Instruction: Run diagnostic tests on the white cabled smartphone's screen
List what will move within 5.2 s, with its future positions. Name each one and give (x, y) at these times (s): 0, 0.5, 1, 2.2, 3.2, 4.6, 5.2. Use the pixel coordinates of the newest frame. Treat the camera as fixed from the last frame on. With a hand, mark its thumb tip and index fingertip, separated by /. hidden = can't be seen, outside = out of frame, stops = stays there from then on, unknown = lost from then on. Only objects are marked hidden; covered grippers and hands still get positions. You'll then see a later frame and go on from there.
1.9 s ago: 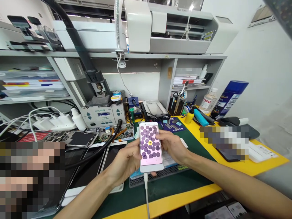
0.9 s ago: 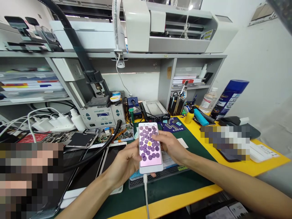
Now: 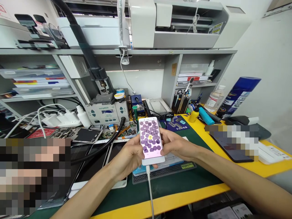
left hand: (146, 157)/(154, 131) (146, 157)/(155, 133) (146, 159)/(153, 130) (145, 146)/(155, 131) (141, 130)/(154, 128) (143, 130)/(154, 127) (144, 132)/(155, 129)
right hand: (160, 155)/(148, 131) (156, 148)/(149, 135) (154, 150)/(149, 135) (161, 157)/(148, 135) (161, 157)/(146, 133) (160, 156)/(146, 132) (160, 159)/(147, 136)

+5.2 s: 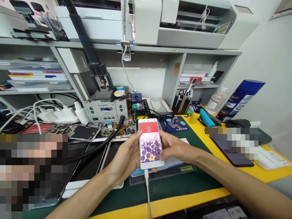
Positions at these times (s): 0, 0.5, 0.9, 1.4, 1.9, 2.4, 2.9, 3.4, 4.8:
left hand: (144, 132)/(155, 130) (145, 136)/(157, 131) (144, 147)/(155, 131) (143, 151)/(154, 130) (144, 151)/(154, 132) (143, 142)/(156, 133) (143, 133)/(156, 132) (147, 136)/(153, 129) (145, 134)/(152, 129)
right hand: (159, 161)/(147, 136) (159, 155)/(147, 136) (160, 154)/(147, 135) (154, 145)/(147, 136) (161, 138)/(149, 131) (165, 140)/(151, 133) (165, 135)/(154, 133) (163, 136)/(152, 134) (160, 136)/(150, 134)

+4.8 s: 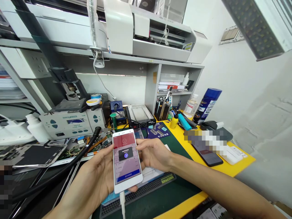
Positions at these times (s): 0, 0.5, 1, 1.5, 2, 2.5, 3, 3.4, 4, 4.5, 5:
left hand: (119, 149)/(129, 140) (118, 148)/(129, 139) (119, 149)/(129, 140) (121, 151)/(130, 140) (120, 151)/(131, 140) (120, 153)/(130, 141) (121, 154)/(130, 141) (122, 152)/(131, 141) (121, 153)/(129, 140) (122, 153)/(129, 142) (122, 159)/(131, 143)
right hand: (136, 148)/(126, 147) (136, 149)/(127, 148) (136, 149)/(126, 147) (136, 149)/(126, 147) (136, 149)/(127, 148) (136, 150)/(127, 148) (136, 150)/(127, 148) (136, 150)/(126, 148) (136, 150)/(126, 148) (136, 149)/(126, 148) (134, 165)/(124, 149)

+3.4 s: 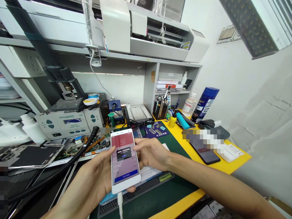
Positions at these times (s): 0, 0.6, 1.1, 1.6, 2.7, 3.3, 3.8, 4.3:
left hand: (119, 152)/(129, 140) (119, 153)/(127, 140) (120, 152)/(127, 141) (119, 158)/(129, 142) (119, 156)/(130, 142) stops
right hand: (134, 149)/(123, 148) (134, 149)/(124, 148) (134, 148)/(124, 147) (132, 164)/(122, 148) (132, 152)/(121, 146) stops

